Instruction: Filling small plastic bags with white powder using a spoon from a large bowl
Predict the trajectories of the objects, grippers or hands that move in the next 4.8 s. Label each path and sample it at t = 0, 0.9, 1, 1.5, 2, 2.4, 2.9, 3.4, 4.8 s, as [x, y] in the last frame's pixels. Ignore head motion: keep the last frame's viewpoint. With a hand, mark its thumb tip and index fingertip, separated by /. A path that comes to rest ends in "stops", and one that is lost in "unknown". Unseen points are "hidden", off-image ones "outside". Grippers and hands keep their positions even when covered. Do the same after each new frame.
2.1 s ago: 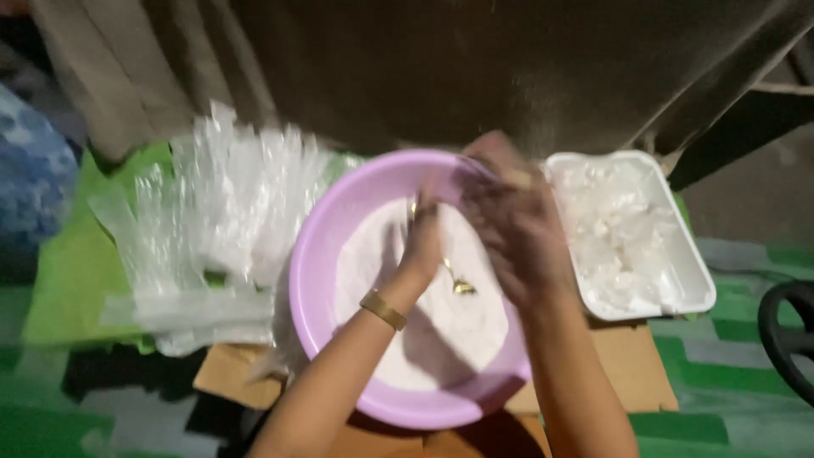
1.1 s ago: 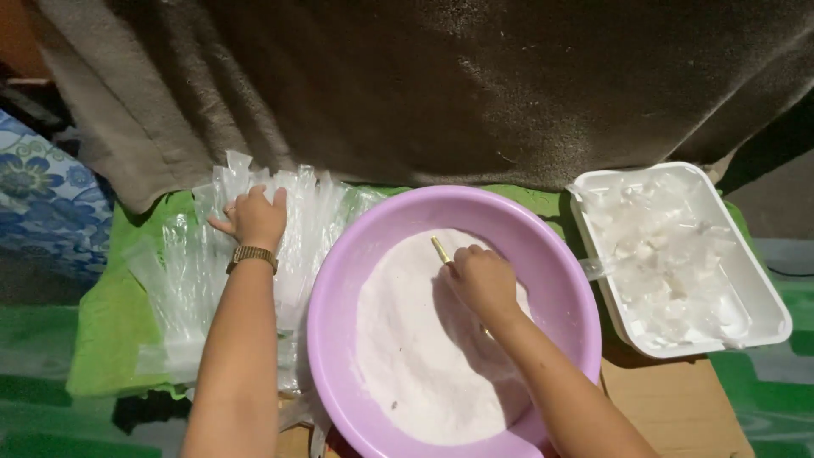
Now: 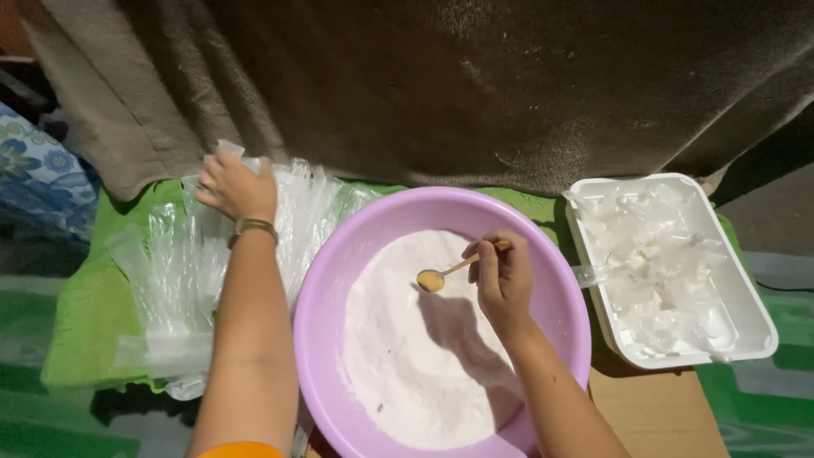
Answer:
gold spoon: [463, 265] [467, 264] [467, 272] [463, 269] [447, 284] [451, 280] [456, 276] [461, 272] [528, 240]
small clear plastic bag: hidden hidden hidden [212, 148] [319, 133] [478, 224] [450, 249] [407, 215] [441, 251]
left hand: [265, 166]/[230, 157] [239, 103]/[239, 89] [246, 86]/[244, 69] [231, 159]/[209, 142] [351, 155]/[353, 136] [469, 299]/[469, 290] [474, 226]/[478, 221] [404, 211]/[412, 225] [440, 238]/[446, 241]
right hand: [488, 246]/[487, 241] [494, 245]/[488, 241] [496, 244]/[490, 241] [489, 243]/[485, 238] [480, 236]/[467, 240] [483, 245]/[467, 251] [454, 259]/[452, 258] [488, 228]/[476, 247] [626, 213]/[604, 211]

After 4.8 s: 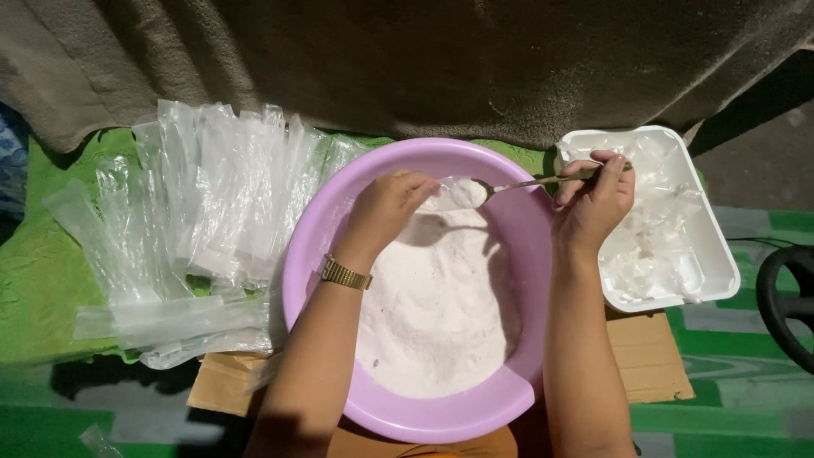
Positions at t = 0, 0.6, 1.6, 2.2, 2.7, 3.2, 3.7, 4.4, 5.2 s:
gold spoon: [539, 182] [541, 169] [465, 256] stops
small clear plastic bag: [435, 201] [440, 196] [432, 216] [499, 236] [485, 192] [451, 221] [440, 201] [462, 192] [454, 195]
left hand: [436, 186]/[440, 190] [456, 193]/[462, 187] [462, 184]/[473, 197] [499, 275]/[497, 265] [457, 214]/[463, 224] [456, 210]/[456, 207] [449, 198]/[453, 188] [456, 200]/[457, 196] [457, 200]/[457, 202]
right hand: [621, 159]/[599, 158] [642, 169]/[610, 159] [474, 207]/[477, 184] [537, 203]/[541, 225] [481, 198]/[496, 176] [427, 245]/[420, 255] [443, 215]/[458, 194] [464, 204]/[472, 203] [456, 207]/[459, 205]

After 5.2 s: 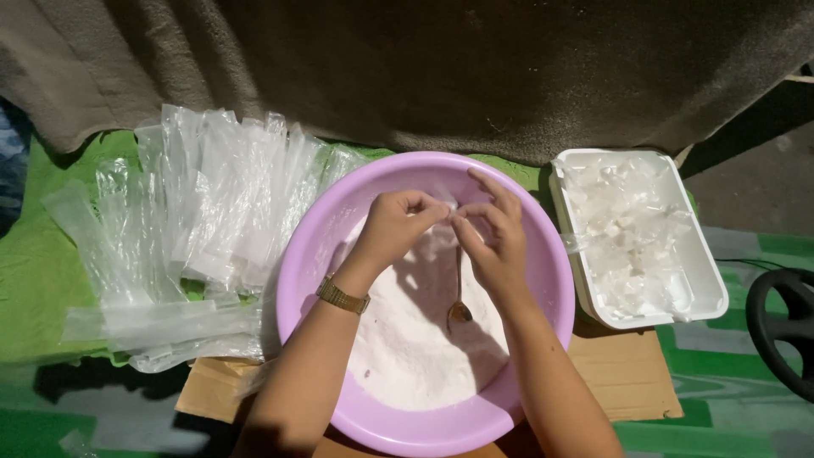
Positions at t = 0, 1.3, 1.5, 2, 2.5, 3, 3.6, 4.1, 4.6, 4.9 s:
small clear plastic bag: hidden hidden hidden hidden hidden [226, 230] [259, 195] [463, 265] [465, 238] [393, 244]
left hand: [453, 212]/[452, 214] [435, 199]/[435, 190] [435, 206]/[437, 198] [444, 216]/[445, 207] [203, 234]/[196, 225] [252, 225]/[245, 231] [281, 182]/[275, 192] [468, 275]/[458, 274] [446, 244]/[442, 227] [401, 222]/[418, 213]
right hand: [451, 219]/[454, 217] [571, 188]/[611, 172] [494, 201]/[524, 165] [484, 214]/[515, 174] [482, 209]/[507, 171] [484, 209]/[509, 170] [486, 205]/[508, 172] [467, 214]/[453, 215] [463, 229]/[466, 215] [424, 279]/[409, 240]

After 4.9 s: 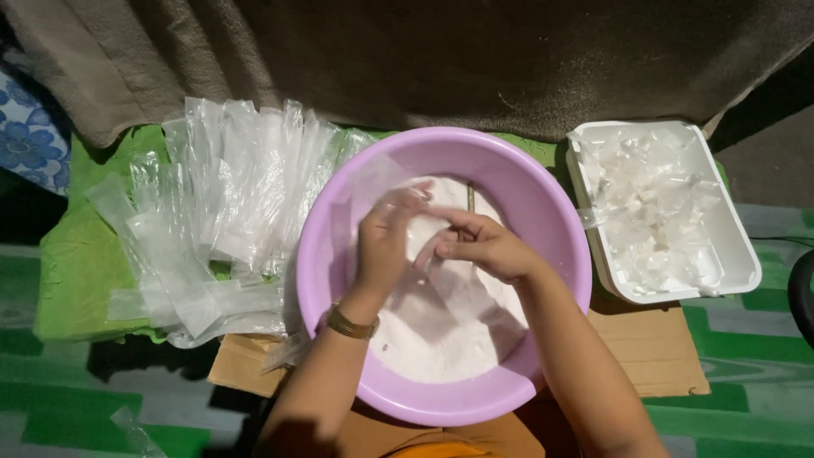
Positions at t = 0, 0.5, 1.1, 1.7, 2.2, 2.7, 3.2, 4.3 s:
gold spoon: [471, 216] [472, 241] [486, 200] [479, 209] [551, 183] [544, 182] [549, 173] [481, 219]
small clear plastic bag: [404, 216] [407, 131] [419, 190] [403, 190] [423, 208] [428, 210] [446, 205] [439, 222]
left hand: [410, 193]/[427, 185] [422, 144]/[433, 146] [430, 170]/[426, 190] [403, 158]/[405, 198] [433, 178]/[412, 218] [443, 176]/[436, 215] [452, 178]/[465, 200] [471, 220]/[467, 175]
right hand: [436, 250]/[421, 212] [471, 217]/[479, 219] [502, 175]/[502, 171] [512, 169]/[522, 162] [604, 159]/[616, 160] [590, 159]/[599, 158] [600, 165]/[605, 169] [497, 180]/[494, 174]

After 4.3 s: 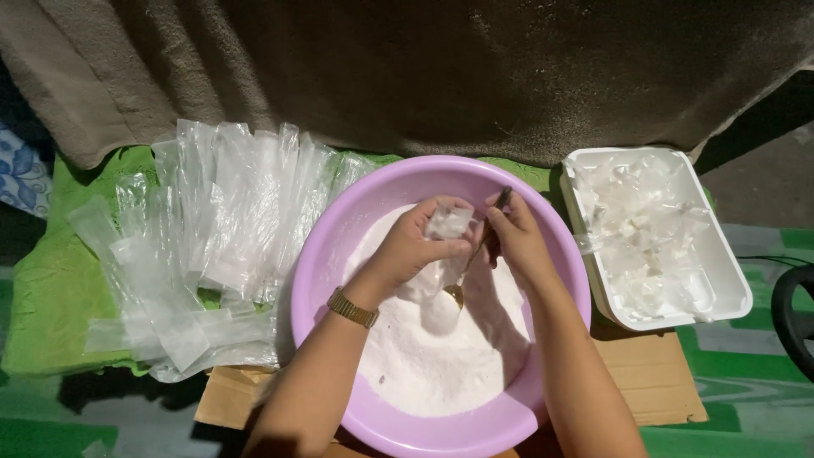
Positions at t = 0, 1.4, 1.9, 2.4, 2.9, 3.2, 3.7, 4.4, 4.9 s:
gold spoon: [478, 246] [533, 207] [526, 235] [456, 279] stops
small clear plastic bag: [439, 252] [430, 257] [425, 249] [433, 252] [455, 230] [457, 228] [454, 223] [512, 218] [440, 260]
left hand: [472, 250]/[466, 205] [459, 262]/[464, 200] [457, 247]/[455, 185] [460, 248]/[465, 191] [452, 265]/[460, 202] [479, 261]/[462, 183] [479, 260]/[460, 196] [483, 277]/[485, 275] [450, 275]/[445, 262]
right hand: [494, 207]/[491, 202] [595, 195]/[601, 191] [568, 195]/[577, 187] [459, 234]/[461, 222] [483, 202]/[481, 198] [490, 191]/[488, 192] [465, 193]/[477, 187] [573, 135]/[576, 143] [456, 256]/[462, 264]

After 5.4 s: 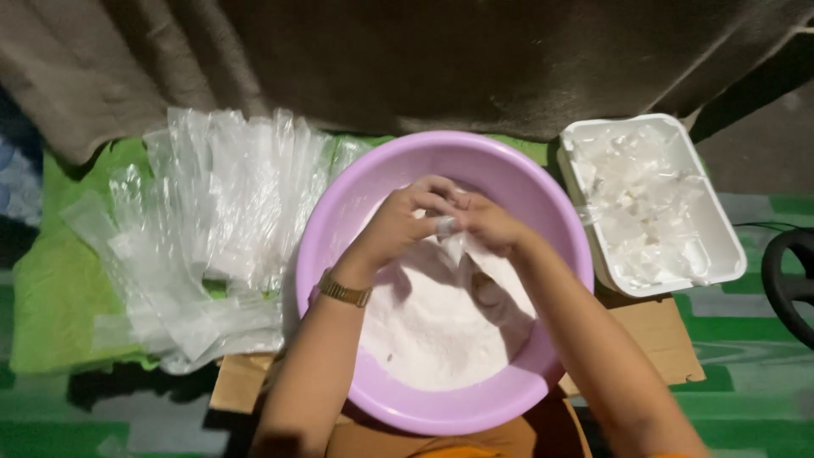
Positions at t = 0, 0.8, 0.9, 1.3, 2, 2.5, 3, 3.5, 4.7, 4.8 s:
small clear plastic bag: [449, 233] [424, 196] [419, 189] [436, 190] [431, 188] [437, 187] [440, 193] [443, 185] hidden hidden
left hand: [453, 224]/[459, 214] [435, 181]/[436, 180] [429, 177]/[430, 180] [442, 184]/[443, 176] [432, 186]/[425, 151] [437, 189]/[422, 158] [438, 190]/[422, 160] [451, 205]/[446, 170] [421, 218]/[439, 200] [465, 252]/[470, 211]
right hand: [453, 206]/[431, 194] [444, 197]/[445, 181] [429, 204]/[435, 187] [435, 193]/[445, 195] [439, 195]/[443, 186] [445, 195]/[447, 189] [444, 188]/[447, 188] [445, 198]/[445, 197] [436, 239]/[416, 199] [475, 232]/[429, 205]

